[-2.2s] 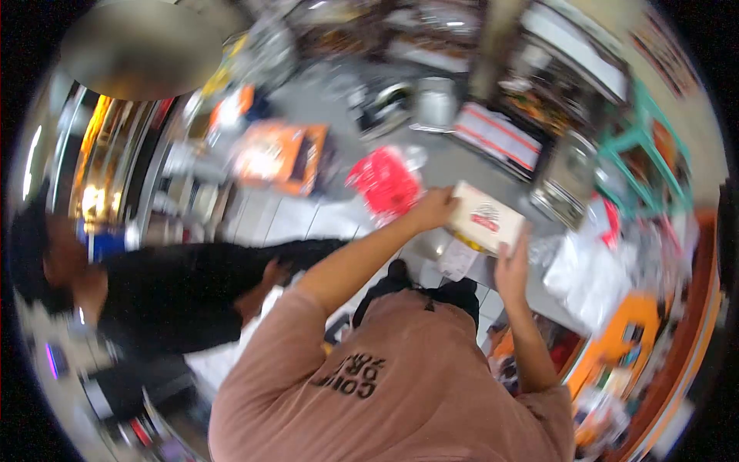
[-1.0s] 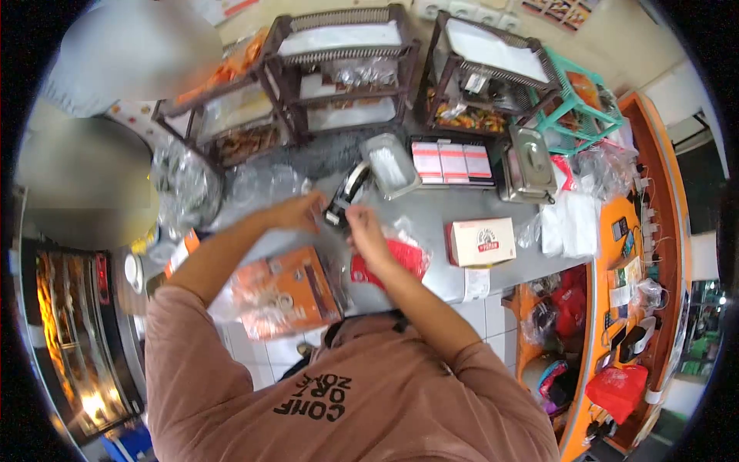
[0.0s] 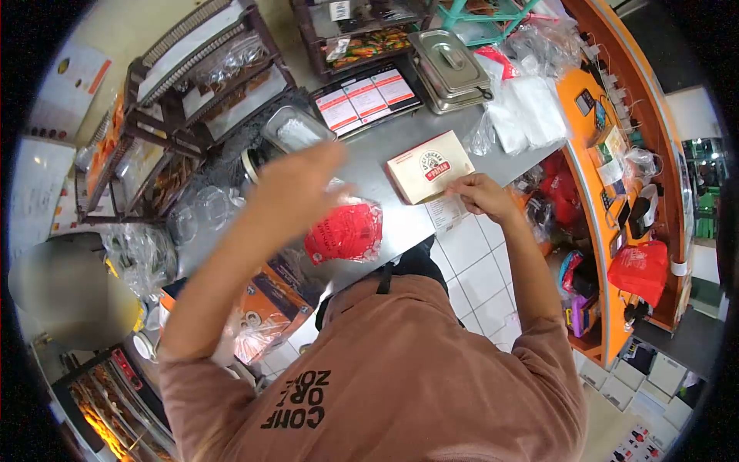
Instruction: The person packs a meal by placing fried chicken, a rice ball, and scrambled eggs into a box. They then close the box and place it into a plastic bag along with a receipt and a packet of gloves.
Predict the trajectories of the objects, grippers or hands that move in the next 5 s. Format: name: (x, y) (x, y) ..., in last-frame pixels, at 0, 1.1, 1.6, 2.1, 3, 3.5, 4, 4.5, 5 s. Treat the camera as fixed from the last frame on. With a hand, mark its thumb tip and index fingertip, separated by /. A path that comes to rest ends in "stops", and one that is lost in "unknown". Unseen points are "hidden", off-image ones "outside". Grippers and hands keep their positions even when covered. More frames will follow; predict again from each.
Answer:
clear plastic bag: hidden hidden (553, 107) (548, 108) (565, 104) (572, 100) (596, 77) (539, 240) (492, 290)
left hand: (348, 198)/(341, 163) (446, 185)/(445, 158) (552, 129)/(552, 114) (546, 130)/(544, 108) (559, 102)/(550, 73) (566, 105)/(559, 84) (610, 121)/(577, 83) (502, 322)/(485, 278) (470, 330)/(436, 319)
right hand: (448, 185)/(450, 196) (564, 130)/(564, 123) (556, 133)/(554, 125) (543, 93)/(538, 84) (569, 81)/(564, 86) (586, 61)/(576, 65) (598, 58)/(587, 43) (532, 156)/(520, 171) (515, 249)/(504, 247)

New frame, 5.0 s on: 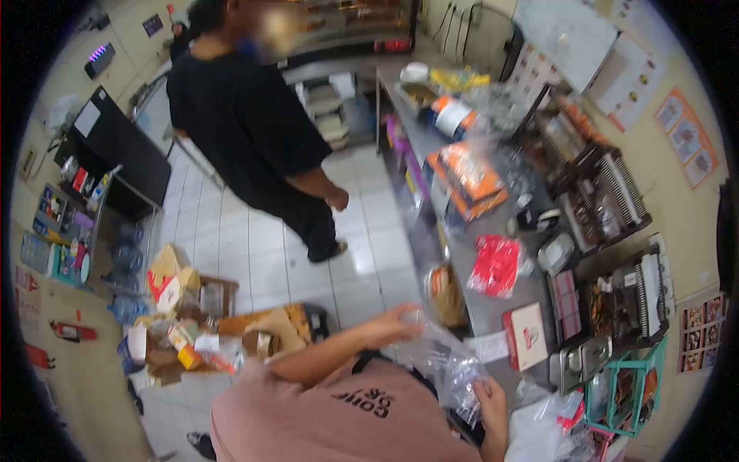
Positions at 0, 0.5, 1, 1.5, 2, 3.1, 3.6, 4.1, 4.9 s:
cream and red meal box: (525, 336) (525, 336) (525, 336) (525, 336) (527, 334) (542, 347) (505, 325) (495, 345) (501, 349)
clear plastic bag: (445, 364) (484, 398) (498, 377) (417, 346) (482, 308) hidden (499, 337) (526, 347) (535, 354)
left hand: (421, 334)/(422, 312) (480, 389)/(479, 355) (462, 405)/(464, 380) (367, 315)/(378, 321) (470, 280)/(474, 281) (563, 328)/(557, 333) (511, 312)/(504, 323) (523, 323)/(523, 307) (526, 335)/(528, 317)
right hand: (479, 386)/(478, 378) (514, 402)/(521, 393) (541, 356)/(535, 357) (467, 346)/(468, 351) (528, 363)/(540, 355) (567, 381)/(610, 347) (519, 349)/(554, 329) (519, 360)/(548, 331) (545, 374)/(553, 372)

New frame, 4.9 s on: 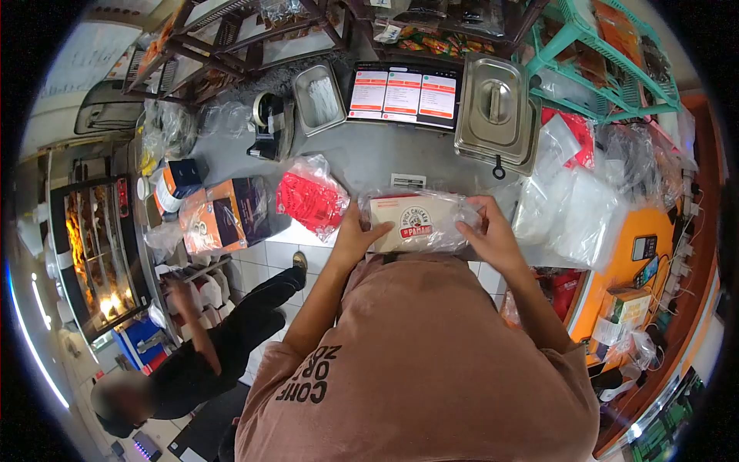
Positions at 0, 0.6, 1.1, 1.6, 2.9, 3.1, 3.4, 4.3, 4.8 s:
cream and red meal box: (416, 223) (412, 214) (424, 227) (416, 219) (406, 215) (414, 217) (405, 227) (394, 227) (394, 213)
clear plastic bag: (425, 221) (412, 206) (420, 214) (400, 218) (396, 217) (411, 217) (398, 225) (370, 229) (369, 211)
left hand: (393, 221)/(377, 196) (350, 207)/(348, 196) (369, 221)/(371, 215) (338, 215)/(332, 212) (384, 215)/(353, 178) (397, 234)/(358, 176) (382, 222)/(355, 190) (354, 199)/(346, 183) (360, 214)/(318, 179)
right hand: (459, 226)/(469, 205) (397, 248)/(374, 214) (395, 257)/(392, 221) (436, 251)/(426, 226) (386, 257)/(386, 237) (400, 268)/(411, 247) (421, 239)/(417, 223) (398, 227)/(377, 206) (374, 178)/(368, 166)

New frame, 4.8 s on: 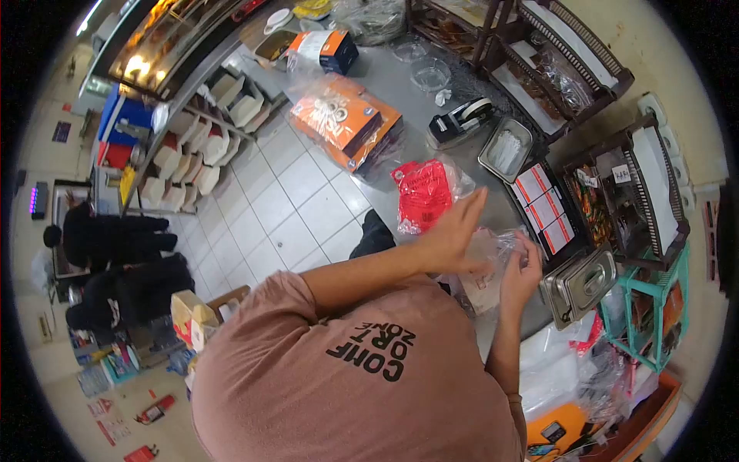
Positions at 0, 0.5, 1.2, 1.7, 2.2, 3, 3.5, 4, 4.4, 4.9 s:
cream and red meal box: (485, 277) (486, 280) (340, 262) (313, 299) (332, 298) (320, 280) (252, 287) (297, 290) (338, 322) (342, 316)
clear plastic bag: (490, 266) (487, 267) (346, 258) (317, 297) (336, 296) (325, 280) (256, 284) (301, 290) (337, 325) (341, 320)
left hand: (486, 262)/(492, 213) (501, 227)/(497, 207) (358, 267)/(363, 242) (333, 289)/(336, 281) (352, 292)/(355, 284) (332, 281)/(334, 275) (266, 271)/(272, 277) (313, 300)/(312, 288) (343, 345)/(344, 338) (345, 343)/(346, 340)
right hand: (510, 249)/(514, 238) (494, 297)/(512, 285) (424, 282)/(445, 263) (321, 165)/(287, 141) (321, 128)/(314, 120) (312, 137)/(308, 129) (373, 290)/(376, 282) (408, 346)/(410, 345) (415, 312)/(419, 316) (412, 300)/(415, 302)

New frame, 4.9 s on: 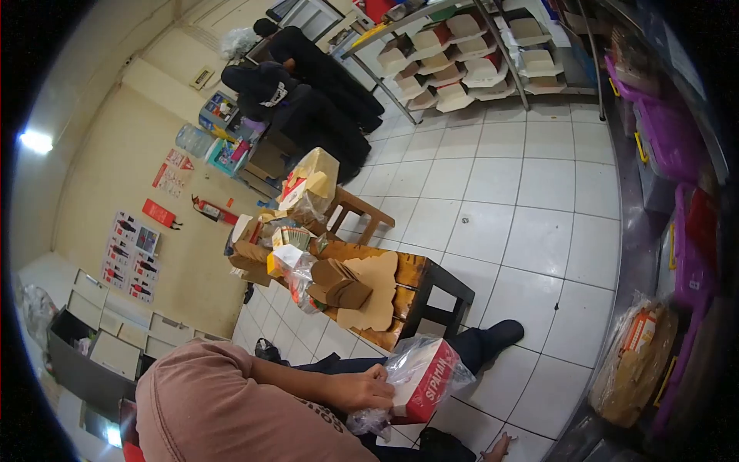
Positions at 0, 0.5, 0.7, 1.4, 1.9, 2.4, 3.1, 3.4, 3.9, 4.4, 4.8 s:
cream and red meal box: (425, 379) (426, 379) (420, 364) (478, 257) hidden hidden hidden hidden hidden hidden hidden
clear plastic bag: (418, 381) (419, 381) (411, 372) (487, 38) hidden hidden hidden hidden hidden hidden hidden
white paper receipt: (522, 448) (512, 443) (506, 440) hidden hidden hidden hidden hidden hidden hidden hidden
left hand: (376, 410)/(382, 409) (374, 404)/(381, 403) (374, 394)/(386, 392) (500, 133)/(560, 155) unknown

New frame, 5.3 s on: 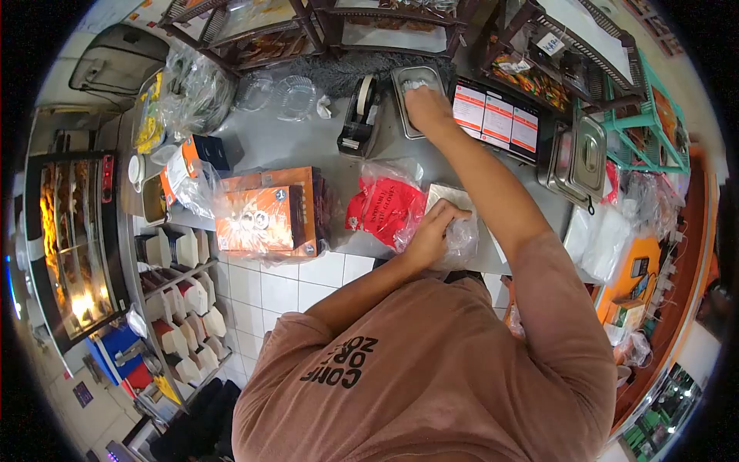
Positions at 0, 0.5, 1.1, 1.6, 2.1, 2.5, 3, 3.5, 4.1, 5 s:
cream and red meal box: (450, 219) (446, 231) (448, 229) (449, 243) stops
clear plastic bag: (455, 233) (450, 238) (453, 238) (460, 252) (466, 253) (468, 235) (464, 234) (457, 233) stops
thin white zip tie: hidden hidden (475, 150) (482, 233) (486, 230) (478, 207) (471, 208) (463, 204) hidden hidden
left hand: (449, 232)/(466, 215) (441, 228)/(453, 207) (446, 226)/(464, 214) (460, 243)/(477, 240) (464, 229)/(488, 224) (477, 199)/(463, 196) (480, 205)/(456, 196) (463, 202)/(460, 193) (461, 208)/(463, 193) (442, 223)/(449, 195)
right hand: (415, 104)/(417, 103) (419, 104)/(423, 101) (486, 163)/(490, 159) (488, 234)/(483, 231) (489, 236)/(488, 234) (488, 220)/(483, 213) (471, 217)/(473, 213) (466, 215)/(469, 212) (468, 220)/(477, 214) (460, 205)/(464, 194)

